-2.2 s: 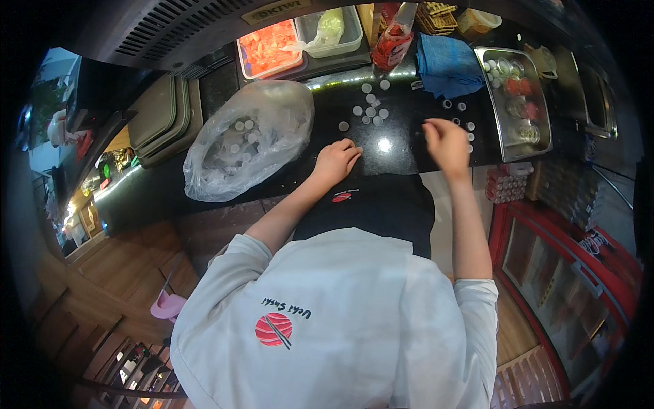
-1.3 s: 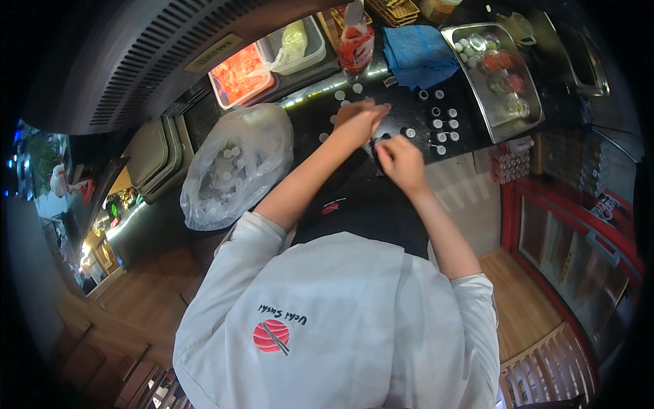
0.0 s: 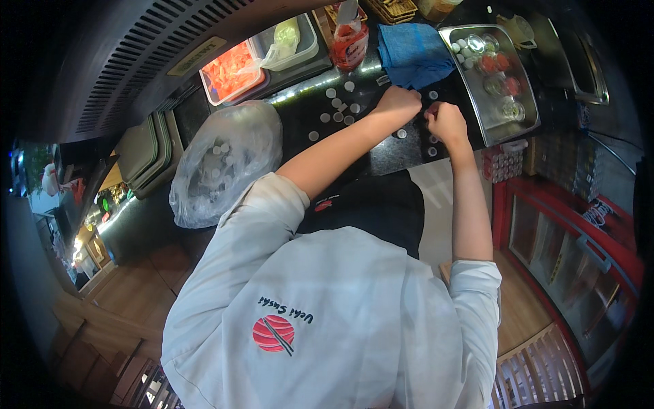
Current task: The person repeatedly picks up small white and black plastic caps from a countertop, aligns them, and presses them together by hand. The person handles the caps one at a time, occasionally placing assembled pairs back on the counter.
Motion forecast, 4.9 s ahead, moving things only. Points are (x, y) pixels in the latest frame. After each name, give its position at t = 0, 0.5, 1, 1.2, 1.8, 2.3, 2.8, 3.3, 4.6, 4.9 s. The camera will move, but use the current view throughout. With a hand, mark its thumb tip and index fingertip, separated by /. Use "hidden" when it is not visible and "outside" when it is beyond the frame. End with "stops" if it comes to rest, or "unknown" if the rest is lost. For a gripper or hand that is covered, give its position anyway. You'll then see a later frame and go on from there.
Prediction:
small dark sauce bottle: (401, 134) (401, 134) (401, 134) (401, 134) (401, 134) (401, 134) (394, 134) (395, 160) (401, 184) (395, 190)
small white plastic cap: hidden hidden hidden (376, 139) (393, 144) (407, 139) (429, 142) (406, 158) (410, 183) (403, 190)
left hand: (408, 107)/(409, 103) (395, 107)/(395, 100) (351, 146)/(351, 138) (373, 141)/(380, 145) (365, 146)/(372, 145) (366, 143)/(366, 131) (398, 142)/(397, 130) (411, 167)/(409, 155) (420, 200)/(431, 172) (408, 208)/(433, 179)
right hand: (429, 115)/(429, 113) (433, 116)/(434, 114) (378, 153)/(375, 141) (379, 149)/(379, 134) (394, 148)/(395, 135) (407, 143)/(411, 130) (438, 143)/(422, 133) (412, 166)/(407, 148) (413, 195)/(410, 176) (402, 201)/(407, 187)

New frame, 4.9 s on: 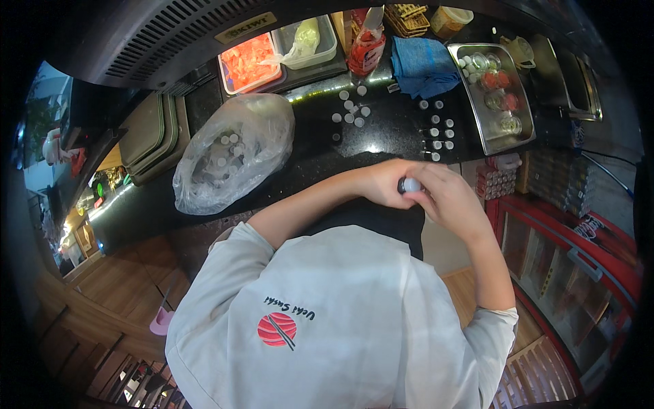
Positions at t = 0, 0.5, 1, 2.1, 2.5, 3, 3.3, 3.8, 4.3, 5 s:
small dark sauce bottle: (404, 185) (396, 180) (365, 183) (382, 141) stops
small dark sauce bottle: (433, 156) (433, 156) (433, 156) (433, 156) (433, 156) (433, 156) (433, 156) (433, 159) (430, 161) (397, 164)
small white plastic cap: (411, 185) (403, 178) (370, 183) (385, 141) stops
small white plastic cap: hidden hidden hidden hidden (383, 135) (404, 147) (435, 158) (433, 158) (431, 159) (403, 167)
left hand: (414, 203)/(439, 177) (400, 199)/(423, 181) (364, 205)/(378, 196) (345, 116)/(353, 115) (376, 122)/(386, 135) (394, 145)/(402, 139) (381, 134)/(391, 129) (378, 135)/(387, 130) (381, 137)/(390, 135) (389, 133)/(396, 156)
right hand: (411, 193)/(416, 181) (402, 186)/(404, 171) (375, 189)/(373, 176) (386, 142)/(389, 131) (390, 144)/(391, 129) (404, 151)/(408, 140) (435, 159)/(442, 155) (429, 157)/(435, 155) (423, 160)/(432, 159) (403, 175)/(405, 161)

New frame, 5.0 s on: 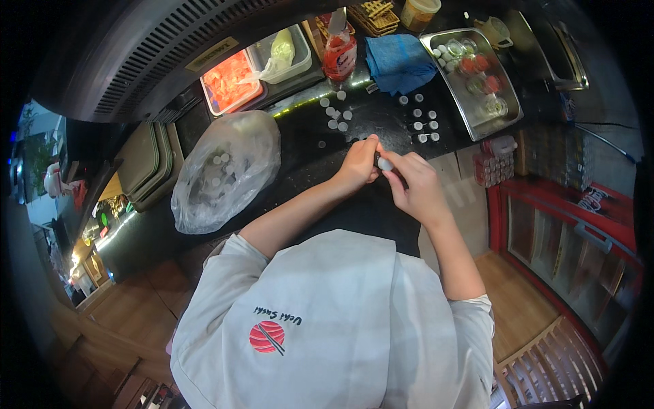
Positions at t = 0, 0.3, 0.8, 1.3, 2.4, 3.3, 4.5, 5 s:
small dark sauce bottle: (379, 162) (388, 163) (387, 161) (386, 165) (378, 165) (390, 152) stops
small white plastic cap: (385, 164) (388, 163) (393, 163) (392, 167) (383, 165) (394, 151) (389, 147) (389, 147)
small white plastic cap: hidden hidden hidden hidden hidden hidden (406, 147) (424, 138)
left hand: (371, 132)/(382, 154) (382, 139)/(390, 161) (381, 141)/(390, 156) (386, 145)/(388, 160) (382, 145)/(382, 161) (335, 136)/(342, 129) (374, 159)/(385, 153) (367, 156)/(373, 150)
right hand: (387, 172)/(386, 158) (393, 163)/(402, 157) (387, 169)/(394, 155) (391, 178)/(394, 156) (384, 170)/(386, 154) (389, 154)/(394, 145) (400, 152)/(406, 143) (420, 139)/(424, 130)

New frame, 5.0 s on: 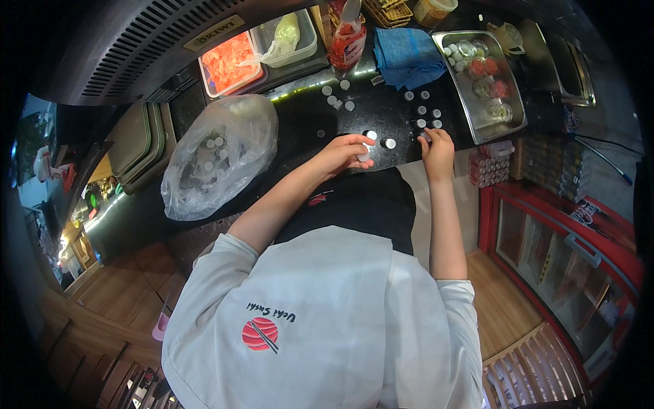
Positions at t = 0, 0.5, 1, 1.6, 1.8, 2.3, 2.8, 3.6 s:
small dark sauce bottle: (421, 136) (421, 140) (414, 147) (397, 158) (397, 161) (398, 169) (390, 166) (388, 163)
small white plastic cap: (426, 136) (423, 140) (415, 146) (408, 160) (407, 161) (408, 171) (398, 167) (396, 165)
left hand: (368, 150)/(373, 144) (367, 151)/(374, 144) (372, 162)/(381, 157) (397, 165)/(402, 155) (399, 170)/(405, 159) (405, 184)/(409, 172) (396, 178)/(404, 165) (395, 173)/(401, 164)
right hand: (422, 137)/(427, 128) (418, 142)/(422, 134) (411, 148)/(413, 139) (401, 169)/(407, 152) (398, 170)/(406, 152) (399, 182)/(405, 162) (397, 177)/(400, 161) (396, 172)/(398, 159)

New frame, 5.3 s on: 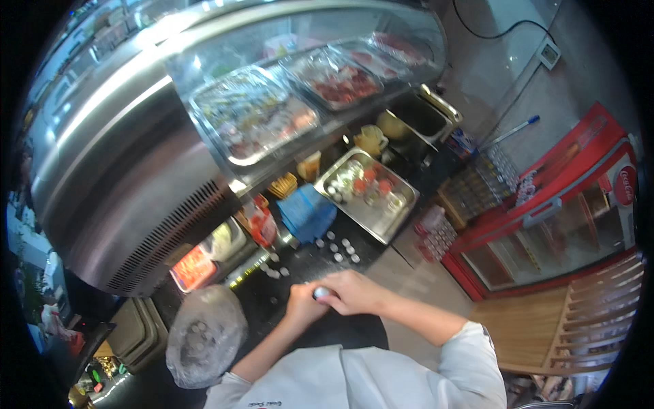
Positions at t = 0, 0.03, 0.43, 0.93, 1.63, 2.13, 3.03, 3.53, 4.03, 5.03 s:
small dark sauce bottle: (318, 293) (317, 293) (315, 299) (311, 309) (332, 274) stops
small dark sauce bottle: (355, 259) (355, 259) (355, 259) (355, 259) (355, 259) (355, 259) (354, 259) (351, 264) (340, 278) (321, 301)
small white plastic cap: (322, 292) (321, 292) (320, 299) (314, 308) (334, 273) stops
small white plastic cap: hidden hidden hidden hidden (284, 294) (312, 280) (355, 257) (352, 262) (343, 276) (327, 299)
left hand: (332, 297)/(331, 289) (333, 295)/(331, 288) (330, 303)/(329, 296) (318, 317)/(318, 310) (267, 274)/(287, 271) (287, 268)/(311, 260) (296, 282)/(304, 273) (294, 285)/(303, 279) (299, 277)/(311, 272) (314, 279)/(324, 290)
right hand: (323, 298)/(319, 289) (322, 297)/(322, 288) (324, 301)/(319, 291) (313, 313)/(313, 304) (332, 276)/(333, 268) (312, 294)/(309, 285) (352, 260)/(356, 252) (349, 265)/(351, 258) (340, 280)/(342, 270) (325, 312)/(328, 295)

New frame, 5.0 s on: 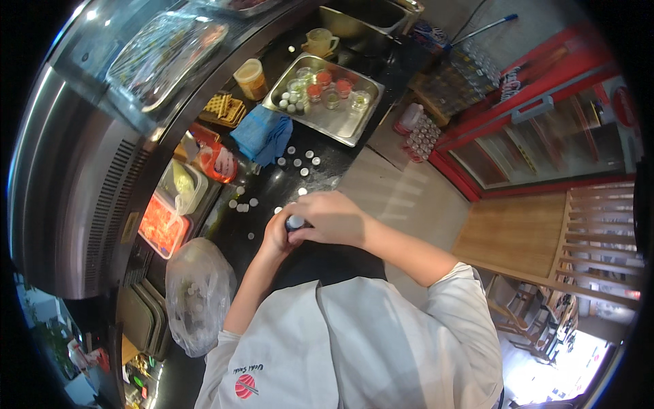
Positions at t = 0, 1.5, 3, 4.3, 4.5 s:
small dark sauce bottle: (293, 225) (414, 319) (321, 234) (309, 202) (309, 202)
small white plastic cap: (295, 222) (425, 333) (323, 234) (310, 200) (310, 200)
left hand: (284, 201)/(297, 211) (416, 304)/(407, 316) (313, 220)/(319, 231) (252, 217)/(249, 207) (244, 211)/(242, 206)
right hand: (296, 237)/(296, 217) (415, 336)/(420, 333) (323, 238)/(325, 230) (326, 212)/(326, 201) (322, 210)/(322, 200)

